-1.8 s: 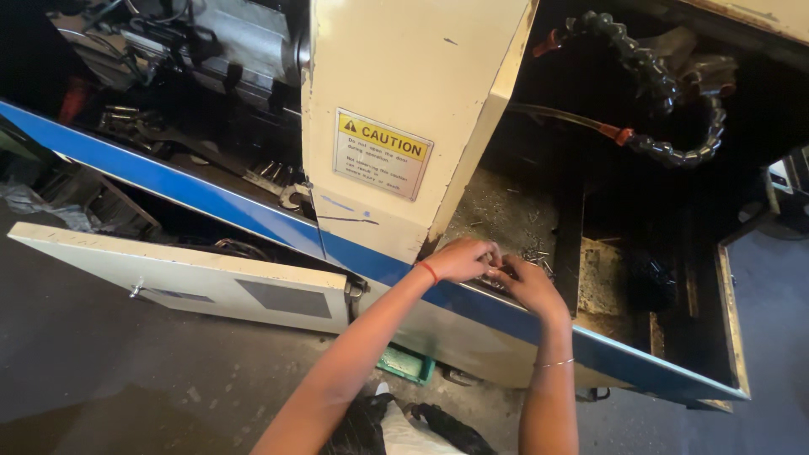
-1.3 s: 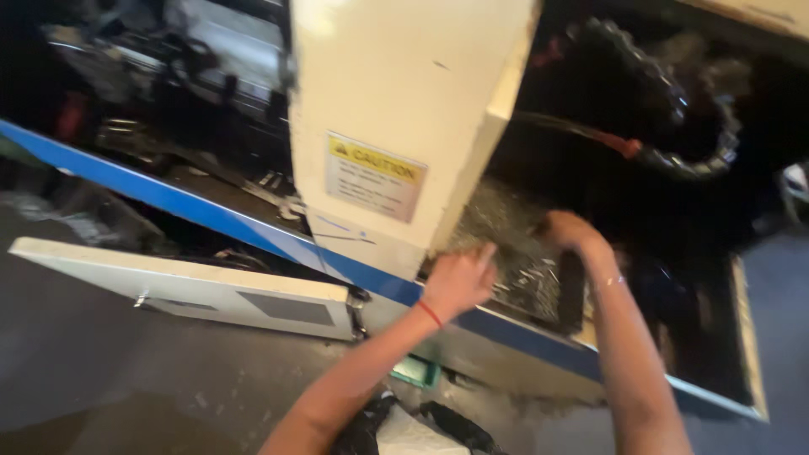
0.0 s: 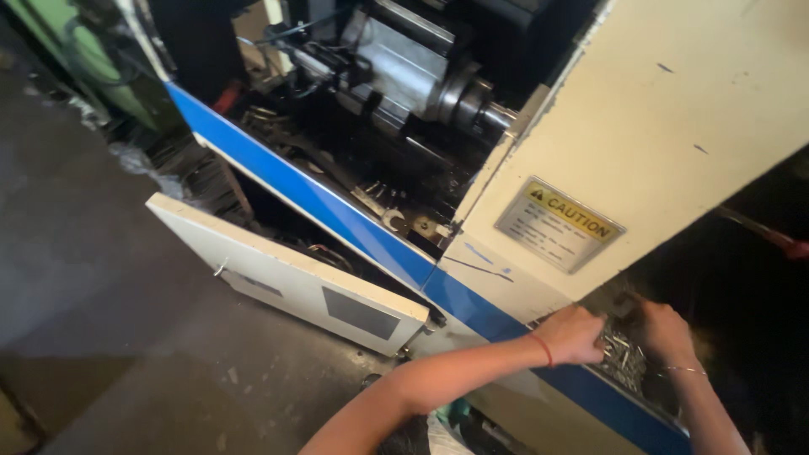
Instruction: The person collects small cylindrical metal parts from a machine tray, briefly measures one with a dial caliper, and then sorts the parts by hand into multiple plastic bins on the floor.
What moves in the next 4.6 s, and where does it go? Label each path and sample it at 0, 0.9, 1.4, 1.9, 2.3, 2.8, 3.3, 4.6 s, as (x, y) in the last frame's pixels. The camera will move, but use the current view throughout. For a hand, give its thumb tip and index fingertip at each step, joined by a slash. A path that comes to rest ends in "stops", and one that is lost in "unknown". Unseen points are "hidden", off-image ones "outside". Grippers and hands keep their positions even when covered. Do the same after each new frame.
small cylindrical metal pin: hidden (661, 409) outside outside outside outside outside outside
left hand: (598, 349)/(592, 329) (574, 323)/(560, 314) (539, 290)/(529, 274) unknown
right hand: (623, 327)/(628, 313) (663, 404)/(664, 402) outside outside outside outside outside outside

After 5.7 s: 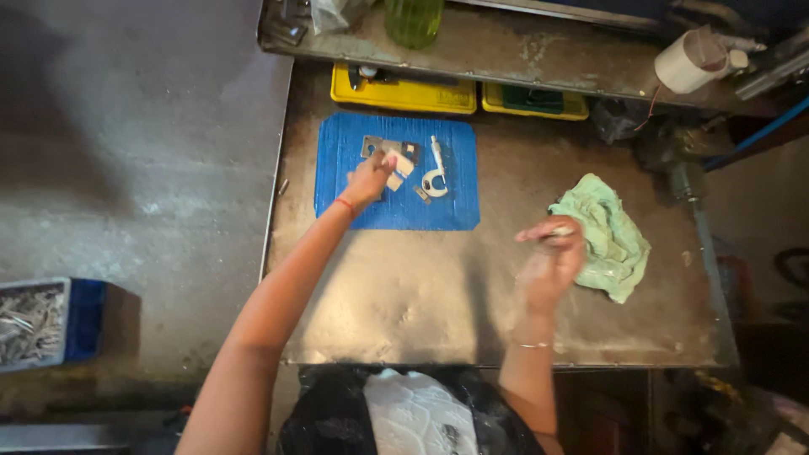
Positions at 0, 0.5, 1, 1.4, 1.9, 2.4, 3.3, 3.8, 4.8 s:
small cylindrical metal pin: (559, 231) hidden hidden hidden hidden hidden (346, 220) (343, 232) (334, 250)
slotted metal gauge plate: (398, 167) (366, 185) stops
light green cloth rag: (605, 236) (598, 237) (566, 258) (616, 227) (578, 231) stops
dial caliper: (368, 72) (368, 72) (368, 72) (368, 72) (368, 72) (380, 78) (395, 203) (389, 215) (406, 226)
left hand: (402, 152)/(404, 157) (447, 177)/(436, 157) (580, 239)/(580, 240) (620, 206)/(605, 192) (361, 170)/(374, 171) (232, 287)/(233, 275) (338, 229)/(337, 201) (334, 240)/(331, 213) (327, 259)/(331, 231)
right hand: (549, 234)/(538, 227) (593, 228)/(602, 230) (518, 238)/(522, 234) (626, 236)/(636, 232) (428, 119)/(438, 95) (383, 97)/(399, 97) (412, 222)/(426, 188) (417, 233)/(426, 196) (425, 248)/(436, 210)

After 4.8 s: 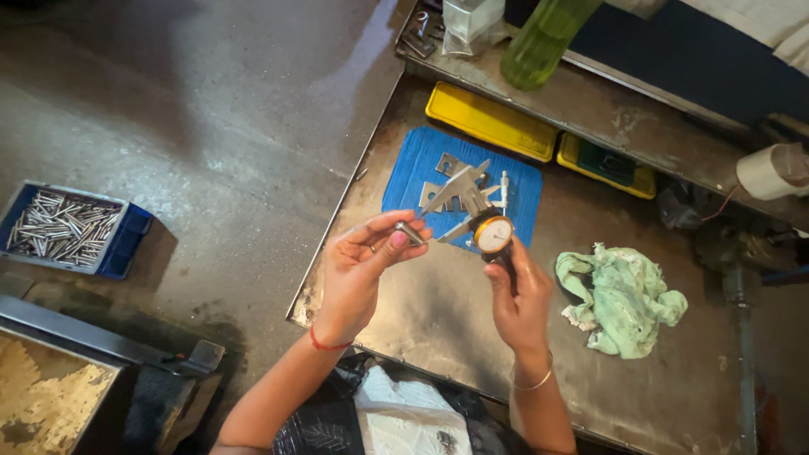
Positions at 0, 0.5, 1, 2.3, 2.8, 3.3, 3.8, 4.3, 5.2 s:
small cylindrical metal pin: (410, 234) (420, 249) (415, 258) (421, 257) (428, 262) (429, 269) (427, 279) (427, 277) (434, 279)
dial caliper: (488, 229) (486, 237) (485, 244) (490, 250) (498, 254) (499, 262) (501, 268) (499, 268) (503, 274)
left hand: (403, 240)/(411, 217) (410, 254)/(419, 228) (405, 263)/(414, 236) (418, 269)/(422, 238) (421, 270)/(427, 241) (421, 276)/(428, 249) (420, 287)/(427, 260) (420, 285)/(426, 259) (424, 288)/(432, 261)
right hand: (484, 261)/(504, 231) (487, 264)/(500, 254) (478, 269)/(502, 266) (483, 277)/(506, 266) (495, 284)/(513, 263) (497, 286)/(506, 281) (495, 288)/(512, 301) (481, 294)/(509, 291) (492, 294)/(514, 291)

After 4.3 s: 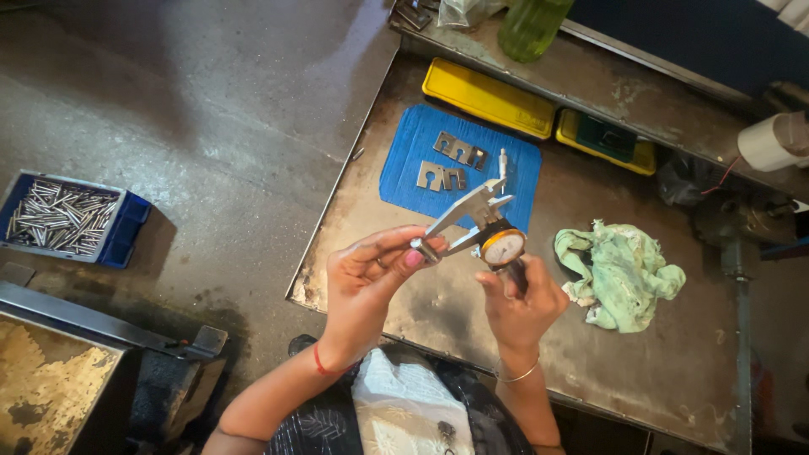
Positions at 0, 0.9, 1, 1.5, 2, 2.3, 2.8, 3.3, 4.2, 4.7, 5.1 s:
small cylindrical metal pin: (425, 250) (432, 252) (431, 250) (427, 245) (426, 249) (424, 253) (417, 243) (393, 192) outside outside outside
dial caliper: (497, 239) (503, 244) (503, 241) (501, 238) (499, 241) (496, 244) (486, 237) (421, 242) hidden hidden hidden
left hand: (418, 258)/(424, 232) (422, 261)/(430, 235) (422, 260)/(428, 233) (420, 255)/(426, 230) (419, 257)/(425, 231) (415, 260)/(421, 234) (402, 242)/(407, 223) (395, 201)/(395, 190) outside outside outside
right hand: (480, 267)/(508, 265) (491, 268)/(513, 265) (487, 270)/(519, 258) (500, 269)/(525, 241) (494, 266)/(513, 261) (488, 268)/(509, 263) (483, 271)/(501, 263) (452, 250)/(444, 228) (378, 159)/(374, 147) outside outside

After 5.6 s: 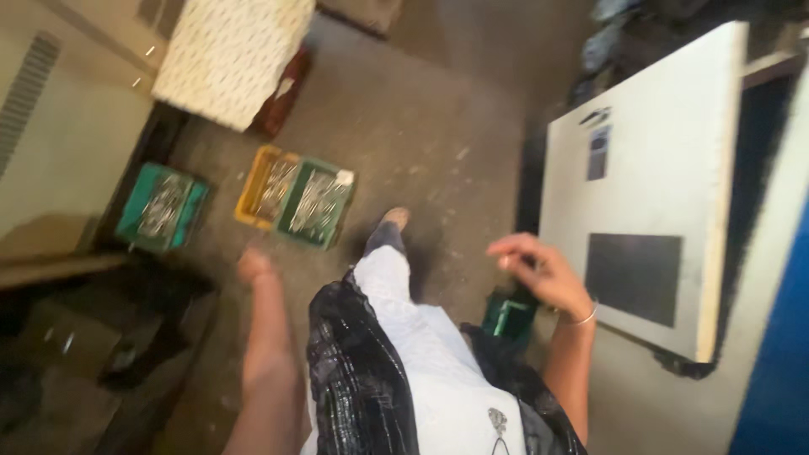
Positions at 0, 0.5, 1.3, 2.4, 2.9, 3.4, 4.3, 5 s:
left hand: (256, 223)/(253, 237) (320, 45)/(322, 40) (617, 157)/(660, 124) outside outside outside outside outside
right hand: (502, 271)/(493, 259) (542, 221)/(541, 215) (709, 228)/(681, 162) outside outside outside outside outside

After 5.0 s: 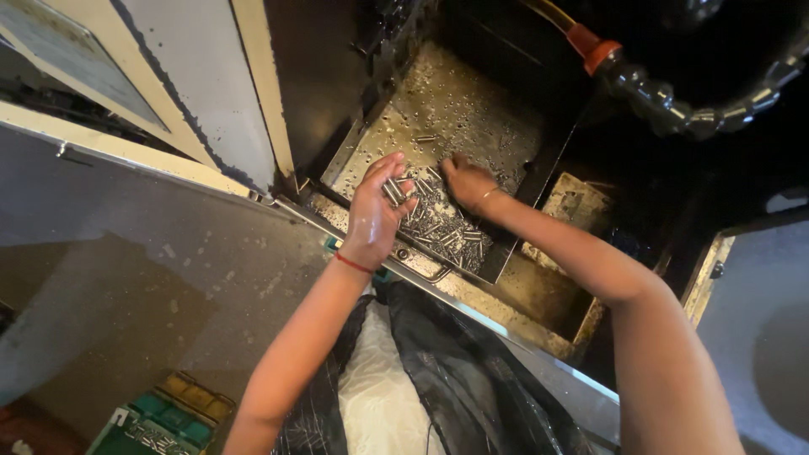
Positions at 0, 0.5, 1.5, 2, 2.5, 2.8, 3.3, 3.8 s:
handful of metal pins: (394, 191) (387, 190) (384, 191) (382, 190) (377, 195) (376, 195) (384, 196) (386, 197)
left hand: (389, 164)/(397, 154) (367, 160)/(387, 163) (360, 160)/(380, 161) (355, 161)/(377, 162) (355, 155)/(375, 167) (358, 159)/(373, 172) (369, 157)/(388, 168) (370, 156)/(386, 166)
right hand: (444, 175)/(441, 165) (414, 165)/(419, 157) (400, 178)/(391, 156) (400, 184)/(394, 173) (430, 170)/(426, 162) (463, 211)/(471, 183) (459, 194)/(452, 187) (434, 205)/(404, 196)

